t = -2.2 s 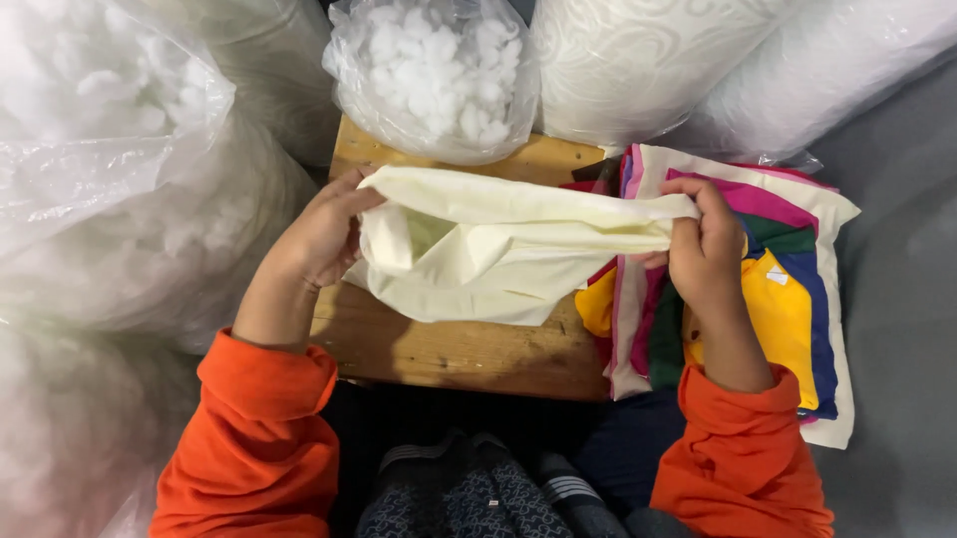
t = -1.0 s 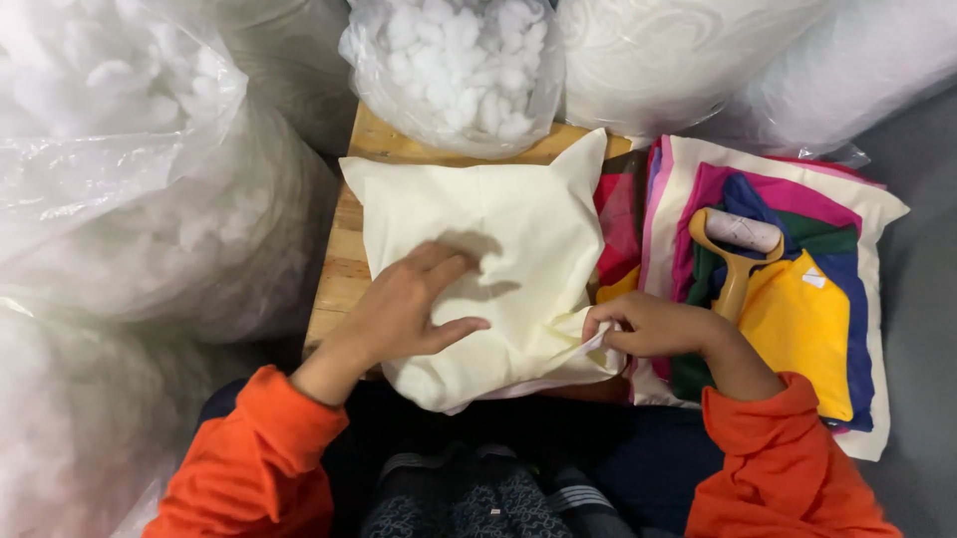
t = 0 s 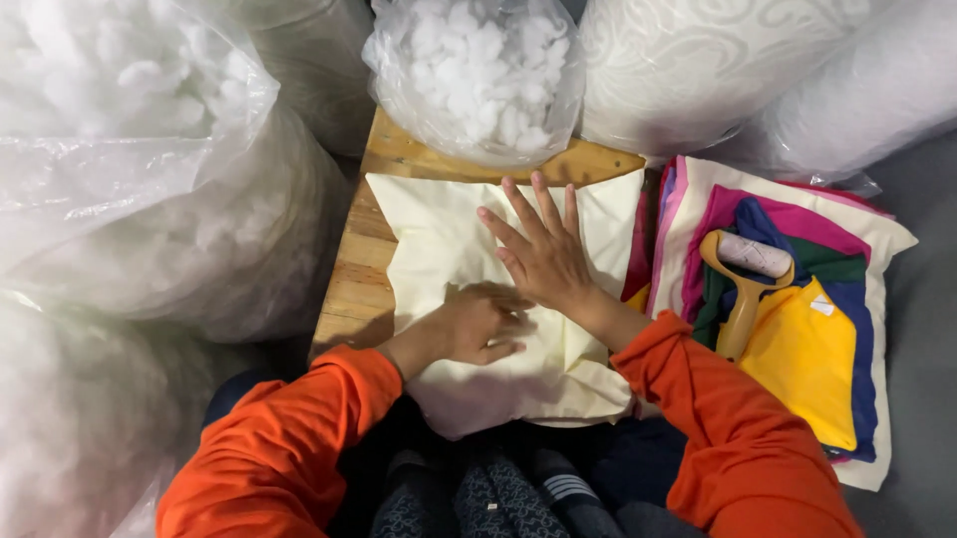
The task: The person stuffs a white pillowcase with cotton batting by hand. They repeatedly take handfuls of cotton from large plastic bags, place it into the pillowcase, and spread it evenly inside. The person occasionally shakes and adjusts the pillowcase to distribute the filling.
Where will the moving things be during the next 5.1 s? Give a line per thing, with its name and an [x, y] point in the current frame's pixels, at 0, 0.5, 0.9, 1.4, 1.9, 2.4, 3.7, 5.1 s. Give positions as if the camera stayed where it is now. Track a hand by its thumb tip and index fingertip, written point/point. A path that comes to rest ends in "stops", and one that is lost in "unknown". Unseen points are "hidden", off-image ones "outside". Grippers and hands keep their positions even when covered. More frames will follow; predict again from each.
left hand: [525, 351]/[523, 333] [495, 260]/[504, 219] [480, 241]/[476, 197] [462, 230]/[457, 192] [469, 219]/[456, 184] [498, 250]/[505, 208] [466, 223]/[401, 178] [499, 280]/[440, 181]
right hand: [498, 246]/[477, 211] [514, 239]/[511, 203] [532, 231]/[531, 198] [547, 219]/[554, 192] [500, 215]/[506, 189] [548, 199]/[553, 169] [567, 211]/[609, 189] [575, 246]/[627, 190]

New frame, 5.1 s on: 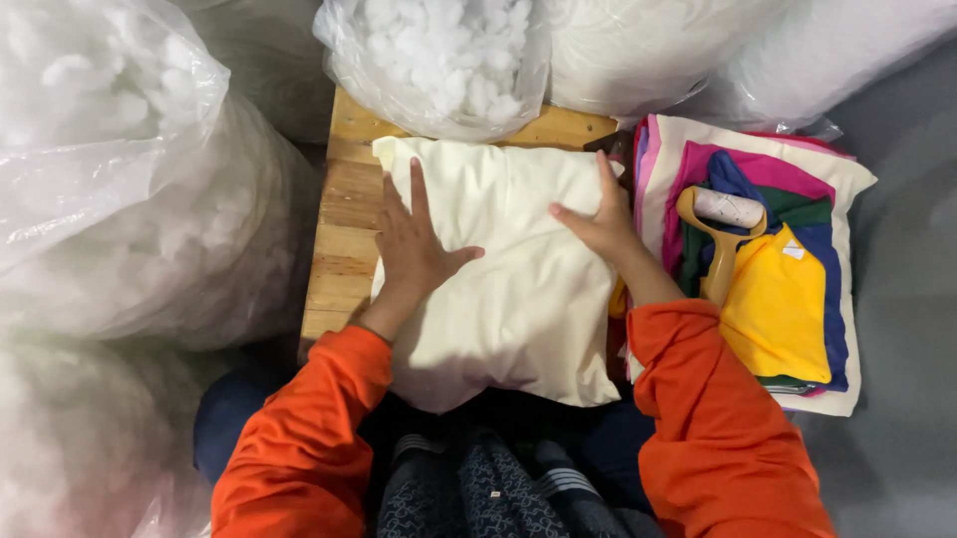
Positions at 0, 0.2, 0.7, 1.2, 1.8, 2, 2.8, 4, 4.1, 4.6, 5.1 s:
cream-white pillowcase: [496, 272] [494, 261] [505, 249] [573, 212] [509, 251] [498, 263] [496, 260] [496, 242] stops
left hand: [481, 258]/[410, 162] [445, 213]/[380, 141] [448, 216]/[383, 152] [534, 245]/[503, 184] [474, 200]/[474, 150] [487, 233]/[489, 191] [461, 222]/[452, 188] [455, 209]/[436, 182] [504, 233]/[496, 183] [510, 251]/[511, 221] [462, 270]/[477, 246]
right hand: [554, 216]/[600, 154] [571, 192]/[589, 151] [578, 182]/[589, 177] [584, 186]/[617, 156] [548, 187]/[570, 145] [508, 242]/[507, 200] [538, 230]/[542, 197] [547, 227]/[557, 187] [534, 233]/[535, 188] [510, 316]/[533, 310] [506, 296]/[524, 259]

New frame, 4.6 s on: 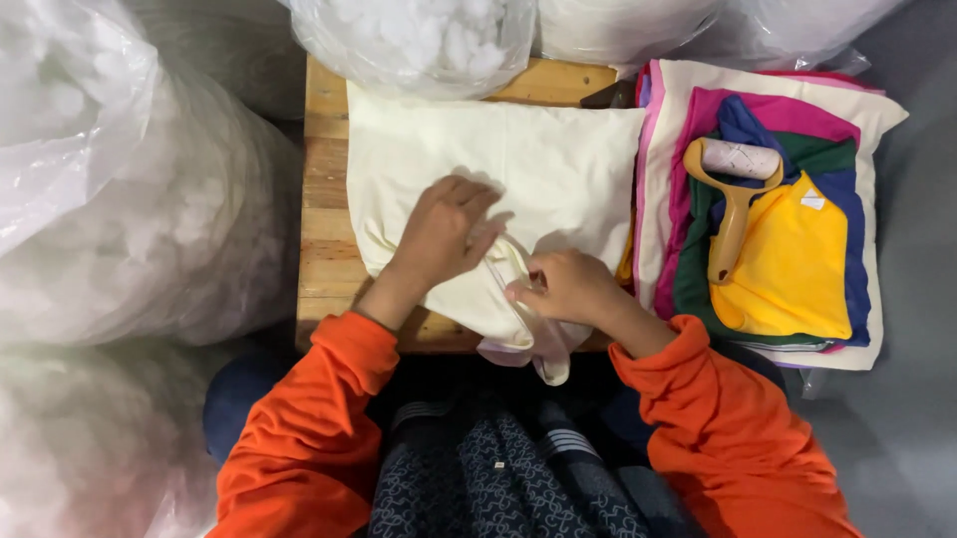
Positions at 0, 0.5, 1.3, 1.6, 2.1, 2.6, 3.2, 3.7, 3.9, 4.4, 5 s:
cream-white pillowcase: [493, 217] [487, 214] [511, 172] [528, 178] [499, 165] [497, 165] [497, 182] [527, 199] [502, 182] [498, 185] [505, 175]
left hand: [501, 229]/[500, 197] [453, 251]/[466, 225] [406, 174]/[409, 134] [414, 153]/[434, 154] [347, 143]/[342, 66] [361, 145]/[351, 108] [391, 171]/[392, 142] [368, 139]/[385, 114] [335, 119]/[367, 104] [401, 174]/[393, 124] [459, 203]/[417, 140]
right hand: [506, 296]/[531, 288] [498, 278]/[515, 237] [655, 156]/[629, 159] [671, 138]/[641, 149] [672, 139]/[637, 130] [593, 179]/[627, 137] [587, 196]/[604, 172] [682, 150]/[672, 138] [657, 149]/[647, 118] [627, 156]/[630, 139] [584, 163]/[575, 187]

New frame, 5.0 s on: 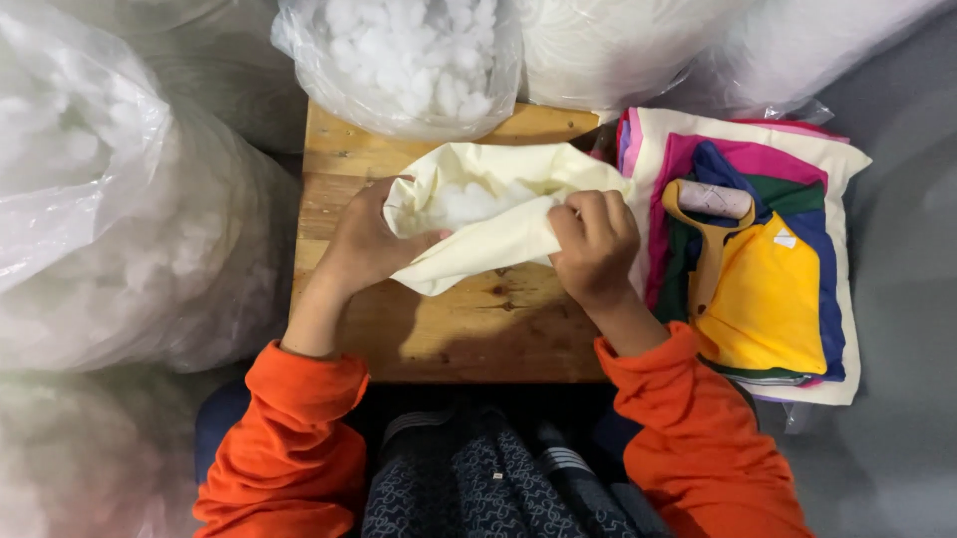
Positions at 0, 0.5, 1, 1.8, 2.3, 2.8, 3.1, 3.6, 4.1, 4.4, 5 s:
cream-white pillowcase: [493, 214] [487, 223] [476, 224] [480, 229] [469, 222] [480, 213] [481, 211] [485, 214] [476, 215] [474, 217] [468, 230]
left hand: [450, 238]/[413, 179] [480, 247]/[494, 228] [479, 260]/[476, 256] [448, 252]/[459, 208] [415, 280]/[426, 260] [419, 235]/[409, 237] [392, 182]/[391, 168] [367, 233]/[365, 170] [443, 245]/[432, 178] [431, 269]/[412, 146] [47, 140]/outside
right hand: [568, 205]/[560, 226] [526, 239]/[514, 232] [513, 248]/[517, 262] [531, 270]/[516, 215] [546, 287]/[545, 248] [585, 212]/[580, 212] [588, 202]/[593, 180] [605, 233]/[594, 171] [514, 214]/[520, 186] [520, 294]/[502, 162] [230, 181]/[178, 165]

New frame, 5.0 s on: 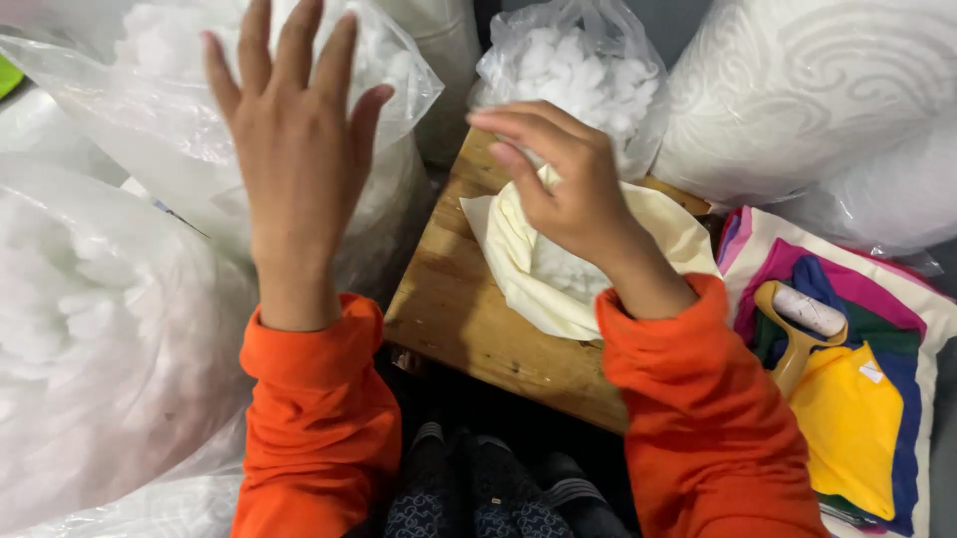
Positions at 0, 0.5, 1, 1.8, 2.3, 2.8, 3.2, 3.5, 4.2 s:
handful of cotton batting: hidden hidden [341, 120] [502, 170] [630, 266] [634, 253] [596, 272] [624, 255] [617, 249]
large clear plastic bag of cotton: [247, 127] [307, 132] [305, 153] stops
left hand: [384, 83]/[349, 18] [343, 131]/[321, 96] [334, 162]/[317, 103] [476, 190]/[476, 192] [618, 280]/[623, 251] [552, 225]/[561, 225] [551, 271]/[585, 249] [591, 273]/[607, 219] [593, 237]/[619, 218]
right hand: [495, 143]/[473, 121] [458, 220]/[442, 224] [374, 148]/[327, 111] [511, 185]/[522, 170] [621, 281]/[627, 258] [681, 263]/[690, 245] [630, 290]/[607, 255] [661, 274]/[678, 240] [632, 268]/[636, 258]

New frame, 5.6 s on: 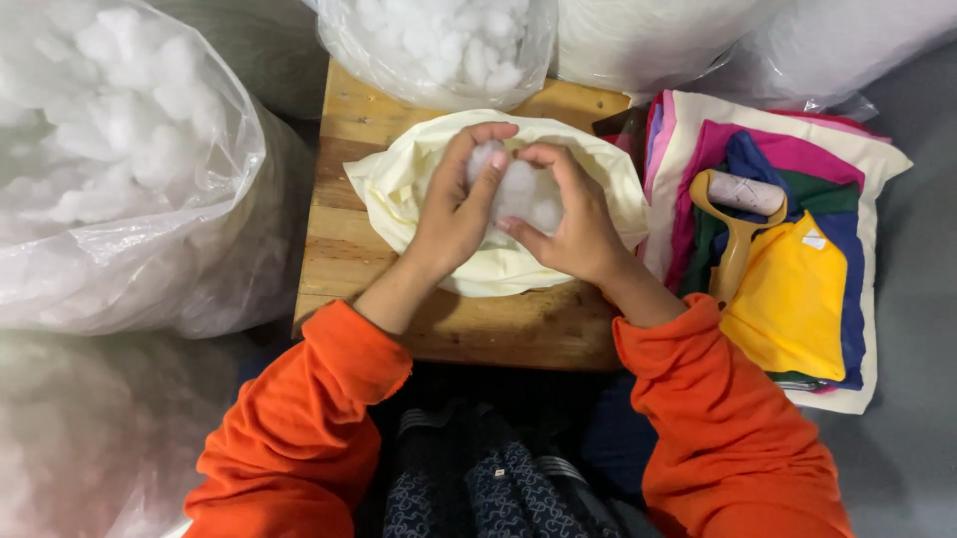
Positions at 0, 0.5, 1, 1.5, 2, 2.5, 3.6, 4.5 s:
cream-white pillowcase: [496, 202] [496, 202] [500, 195] [496, 212] [495, 212] [496, 242] [508, 213] [498, 205]
left hand: [499, 155]/[515, 127] [419, 158]/[430, 134] [457, 200]/[465, 159] [517, 244]/[533, 200] [436, 230]/[437, 213] [429, 284]/[451, 196] [438, 207]/[424, 184] [422, 121]/[399, 98]
right hand: [501, 218]/[521, 148] [608, 156]/[607, 145] [549, 188]/[567, 176] [525, 239]/[520, 212] [532, 251]/[530, 236] [561, 291]/[539, 194] [582, 184]/[602, 167] [594, 192]/[627, 141]

